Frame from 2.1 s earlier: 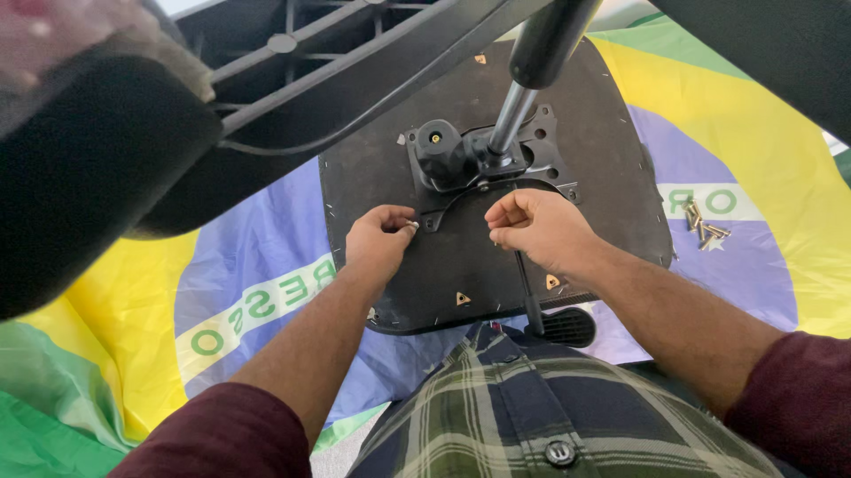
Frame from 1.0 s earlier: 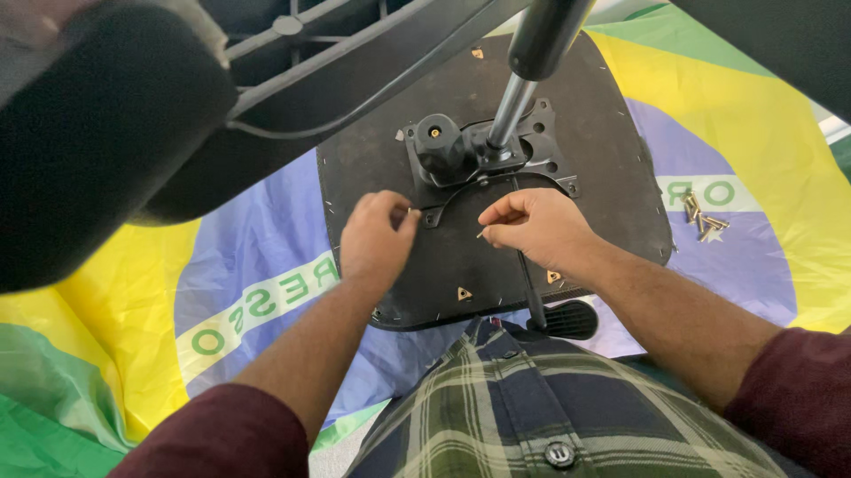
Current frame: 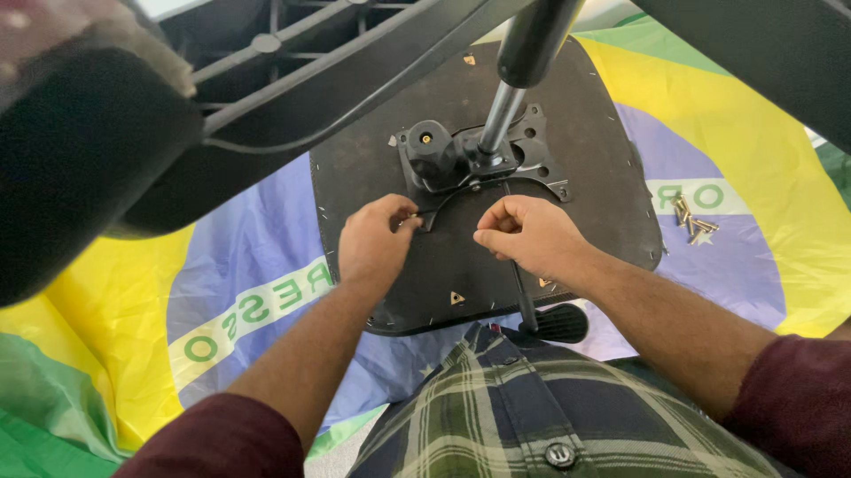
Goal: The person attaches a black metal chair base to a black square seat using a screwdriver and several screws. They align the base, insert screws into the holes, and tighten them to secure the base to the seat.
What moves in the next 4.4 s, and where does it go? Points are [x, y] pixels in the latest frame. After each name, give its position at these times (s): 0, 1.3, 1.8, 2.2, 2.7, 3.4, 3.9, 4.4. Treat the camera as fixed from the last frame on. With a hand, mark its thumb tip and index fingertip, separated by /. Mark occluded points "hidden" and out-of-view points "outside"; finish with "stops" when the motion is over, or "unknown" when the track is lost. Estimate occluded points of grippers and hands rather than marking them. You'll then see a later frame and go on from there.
black-handled screwdriver: hidden hidden hidden [653, 229] [664, 239] [732, 200] [681, 188] [511, 170]
left hand: [418, 221]/[412, 209] [412, 225]/[407, 221] [414, 228]/[410, 224] [410, 236]/[407, 230] [422, 241]/[409, 234] [419, 231]/[413, 220] [421, 236]/[421, 227] [419, 239]/[419, 228]
right hand: [481, 238]/[487, 234] [581, 249]/[612, 203] [644, 227]/[659, 204] [664, 241]/[645, 215] [654, 252]/[659, 237] [677, 234]/[686, 228] [639, 192]/[637, 185] [493, 184]/[506, 161]

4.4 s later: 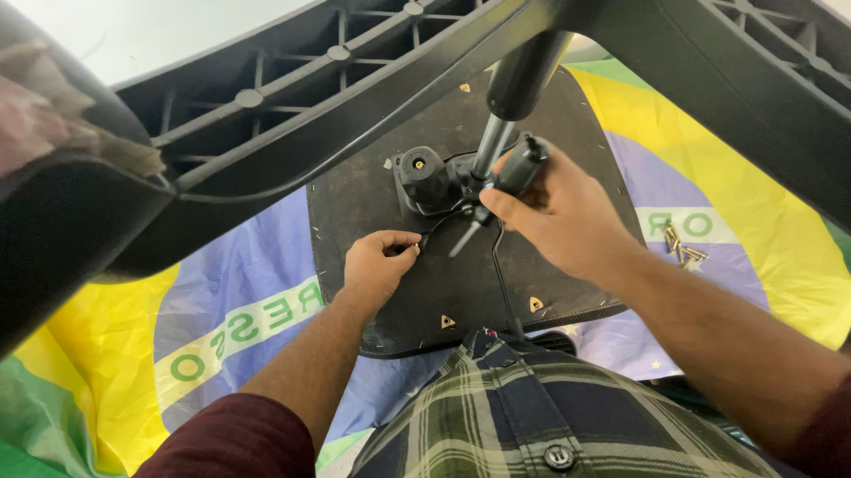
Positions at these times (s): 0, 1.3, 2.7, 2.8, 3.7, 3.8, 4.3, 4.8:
black-handled screwdriver: [505, 186] [453, 209] [436, 202] [436, 205] [440, 212] stops
brass screw: [419, 246] [409, 249] [410, 280] stops
black star-shaped chair base: [545, 13] [545, 13] [545, 13] [545, 13] [535, 24] [545, 19] [576, 20] [576, 20]
left hand: [416, 251]/[416, 240] [412, 251]/[415, 236] [405, 234]/[404, 220] [396, 219]/[390, 202] [299, 75]/[316, 90] [346, 70]/[344, 107] [466, 198]/[446, 189] [457, 182]/[434, 167]
right hand: [488, 200]/[501, 176] [443, 231]/[449, 199] [418, 222]/[446, 186] [416, 226]/[448, 191] [420, 226]/[437, 192] [423, 228]/[448, 201] [445, 213]/[473, 203] [444, 222]/[451, 185]

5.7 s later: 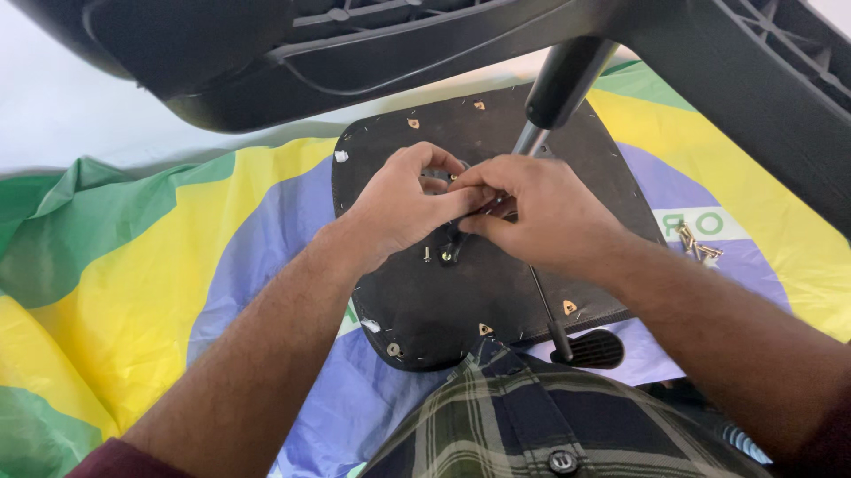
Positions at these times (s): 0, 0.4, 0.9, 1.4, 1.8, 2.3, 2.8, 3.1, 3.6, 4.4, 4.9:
left hand: [485, 196]/[454, 173] [485, 197]/[460, 169] [487, 198]/[462, 183] [484, 190]/[461, 196] [483, 185]/[459, 182] [487, 191]/[455, 168] [486, 197]/[457, 174] [487, 193]/[459, 174] [488, 196]/[459, 185] stops
right hand: [461, 227]/[459, 191] [455, 232]/[445, 189] [471, 223]/[465, 199] [477, 213]/[481, 194] [473, 208]/[471, 188] [462, 224]/[483, 202] [466, 226]/[486, 192] [469, 216]/[472, 195] [472, 224]/[486, 201] [474, 218]/[479, 193] [475, 214]/[487, 188]

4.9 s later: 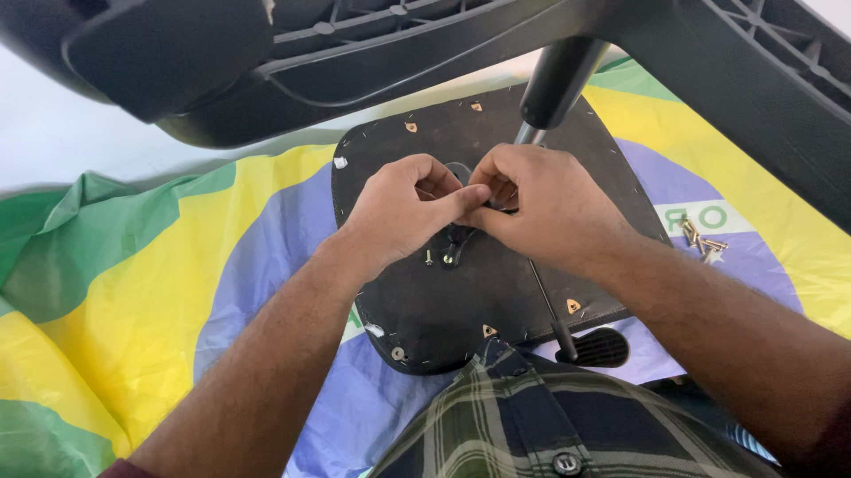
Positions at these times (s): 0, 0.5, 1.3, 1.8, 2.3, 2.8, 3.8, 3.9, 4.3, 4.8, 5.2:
left hand: [483, 196]/[455, 193] [486, 199]/[456, 180] [485, 193]/[456, 178] [485, 205]/[461, 178] [487, 202]/[463, 170] [482, 191]/[462, 159] [484, 200]/[453, 161] [483, 204]/[453, 170] [487, 205]/[463, 176] [486, 211]/[459, 175] [490, 219]/[460, 178]
right hand: [471, 218]/[483, 191] [475, 221]/[481, 195] [465, 228]/[476, 201] [469, 239]/[489, 202] [456, 238]/[463, 198] [469, 225]/[466, 177] [470, 222]/[477, 195] [475, 232]/[502, 205] [471, 233]/[494, 200] [451, 239]/[474, 199] [450, 248]/[484, 207]

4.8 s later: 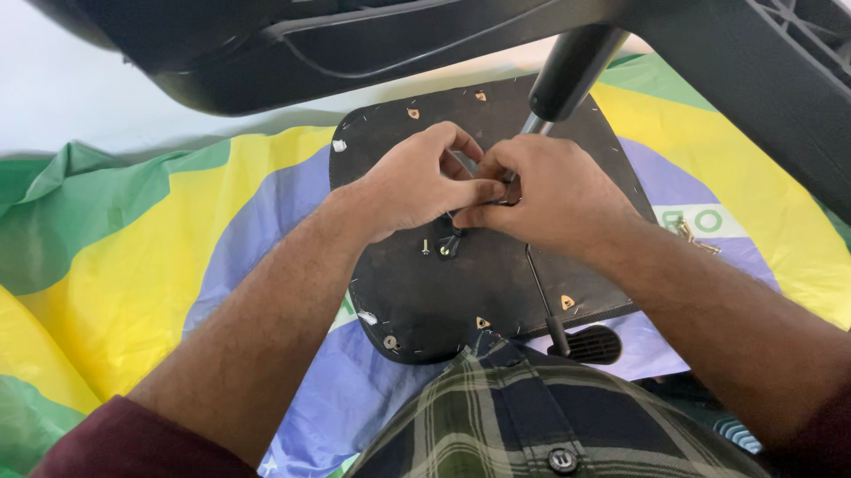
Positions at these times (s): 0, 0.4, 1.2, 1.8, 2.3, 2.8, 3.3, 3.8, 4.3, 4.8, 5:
black-handled screwdriver: [476, 200] [476, 200] [499, 177] [535, 181] [631, 167] [694, 147] [681, 139] [693, 104] [611, 175] [588, 213] [588, 205]
brass screw: [425, 247] [425, 247] [425, 247] hidden hidden hidden hidden [494, 242] [532, 225] [548, 219] [553, 211]
black star-shaped chair base: [598, 12] [598, 12] [598, 12] [598, 12] [598, 12] outside [589, 10] [534, 26] [493, 35] stops
left hand: [500, 197]/[474, 160] [503, 206]/[474, 164] [428, 196]/[414, 205] [441, 252]/[445, 242] [436, 248]/[429, 248] [427, 244]/[420, 242] [446, 244]/[444, 229] [483, 247]/[483, 240] [522, 232]/[517, 213] [542, 226]/[541, 193] [533, 223]/[533, 200]
right hand: [463, 223]/[488, 185] [462, 233]/[497, 194] [489, 171]/[517, 156] [535, 162]/[560, 152] [647, 102]/[629, 104] [756, 109]/[661, 150] [732, 99]/[644, 143] [742, 42]/[648, 102] [574, 199]/[580, 191] [546, 228]/[547, 227] [550, 217]/[547, 214]

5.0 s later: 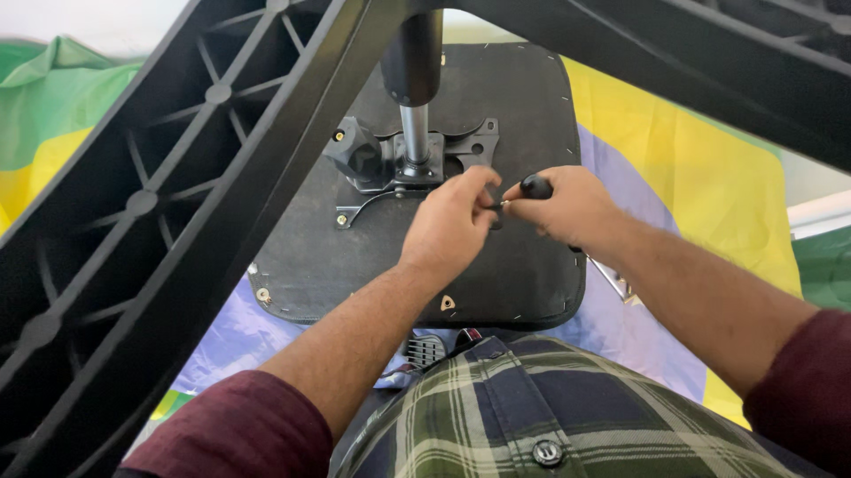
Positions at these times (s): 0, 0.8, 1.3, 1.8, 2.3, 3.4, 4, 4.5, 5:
black-handled screwdriver: [548, 202] [562, 247] [568, 249] [592, 220] [585, 193] [561, 166] [537, 176] [525, 177] [524, 175]
brass screw: [504, 204] [505, 220] [507, 221] [502, 219] [504, 213] [505, 215] [502, 227] stops
left hand: [489, 215]/[491, 191] [468, 217]/[470, 216] [467, 221]/[470, 218] [499, 236]/[499, 221] [504, 219]/[498, 213] [505, 222]/[507, 213] [492, 209]/[495, 198] [544, 156]/[512, 157] [531, 155]/[492, 131]
right hand: [509, 211]/[508, 207] [509, 224]/[509, 220] [513, 216]/[515, 221] [564, 170]/[562, 185] [566, 165]/[560, 172] [551, 169]/[564, 138] [512, 207]/[528, 164] [510, 192]/[531, 160] [510, 196]/[535, 158]

